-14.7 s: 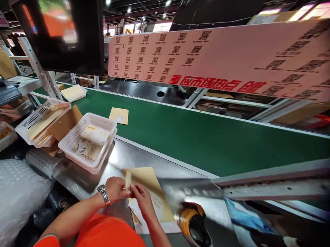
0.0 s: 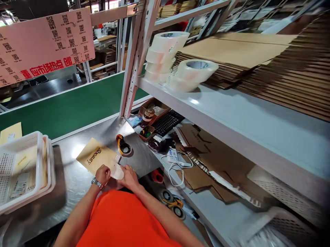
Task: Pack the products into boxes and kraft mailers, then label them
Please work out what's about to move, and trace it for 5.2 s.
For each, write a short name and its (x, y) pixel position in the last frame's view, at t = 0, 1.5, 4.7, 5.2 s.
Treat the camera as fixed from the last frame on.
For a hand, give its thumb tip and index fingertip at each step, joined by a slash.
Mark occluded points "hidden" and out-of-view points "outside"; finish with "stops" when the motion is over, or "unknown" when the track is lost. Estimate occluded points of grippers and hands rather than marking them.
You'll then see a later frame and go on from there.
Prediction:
small kraft envelope: (23, 161) (23, 161) (23, 161) (35, 155)
large kraft mailer: (96, 156) (96, 159) (95, 162) (100, 165)
right hand: (118, 180)/(120, 168) (108, 165)/(110, 168) unknown

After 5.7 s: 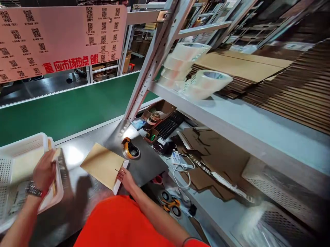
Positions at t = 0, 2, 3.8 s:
left hand: (54, 162)/(58, 152) (113, 179)/(114, 170) (110, 190)/(109, 174)

